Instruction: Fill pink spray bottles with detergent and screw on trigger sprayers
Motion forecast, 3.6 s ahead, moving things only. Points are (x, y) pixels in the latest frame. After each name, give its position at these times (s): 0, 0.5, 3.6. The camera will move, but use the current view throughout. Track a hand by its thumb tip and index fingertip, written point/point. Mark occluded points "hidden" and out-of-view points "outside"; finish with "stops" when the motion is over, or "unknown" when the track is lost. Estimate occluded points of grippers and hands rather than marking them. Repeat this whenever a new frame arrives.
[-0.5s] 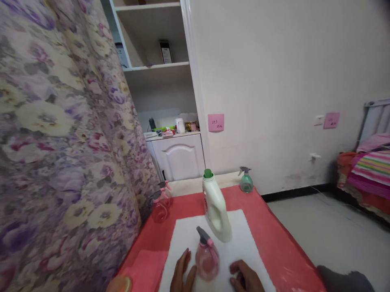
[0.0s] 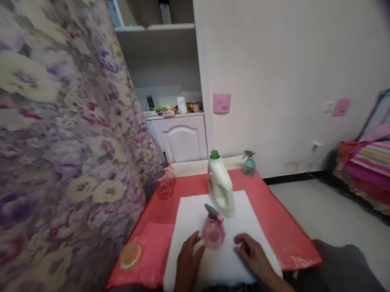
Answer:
left hand: (203, 244)/(200, 233) (199, 245)/(197, 237) (219, 239)/(212, 218)
right hand: (238, 247)/(236, 243) (237, 245)/(237, 244) (238, 247)/(232, 233)

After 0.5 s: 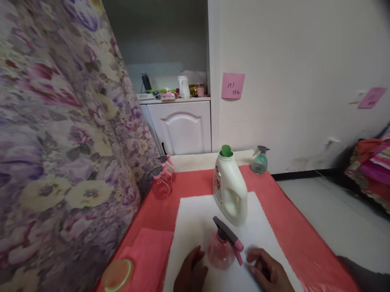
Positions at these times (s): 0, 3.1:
pink spray bottle with grey trigger: (221, 251) (229, 247)
left hand: (203, 263)/(199, 250) (228, 258)/(218, 229)
right hand: (249, 265)/(248, 261) (251, 269)/(242, 248)

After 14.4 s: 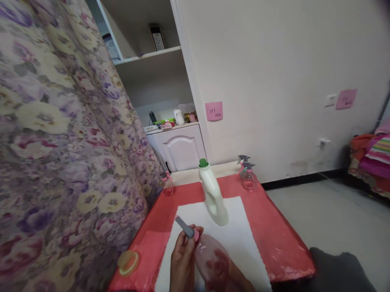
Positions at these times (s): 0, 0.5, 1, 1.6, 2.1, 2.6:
right hand: (228, 266)/(216, 254) (227, 268)/(214, 254) (220, 258)/(210, 247) (228, 261)/(214, 254) (228, 270)/(212, 254) (234, 265)/(214, 261)

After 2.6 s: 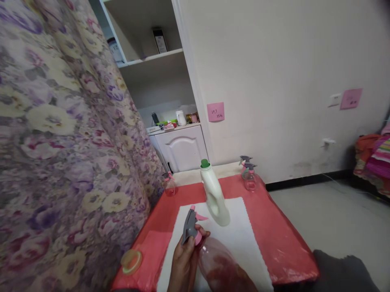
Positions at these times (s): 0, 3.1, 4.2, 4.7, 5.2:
clear pink spray bottle: (216, 262) (217, 243) hidden (202, 241) (200, 242)
grey and pink trigger sprayer: (191, 225) hidden (159, 214) stops
right hand: (235, 265)/(216, 261) (233, 235)/(232, 227) unknown

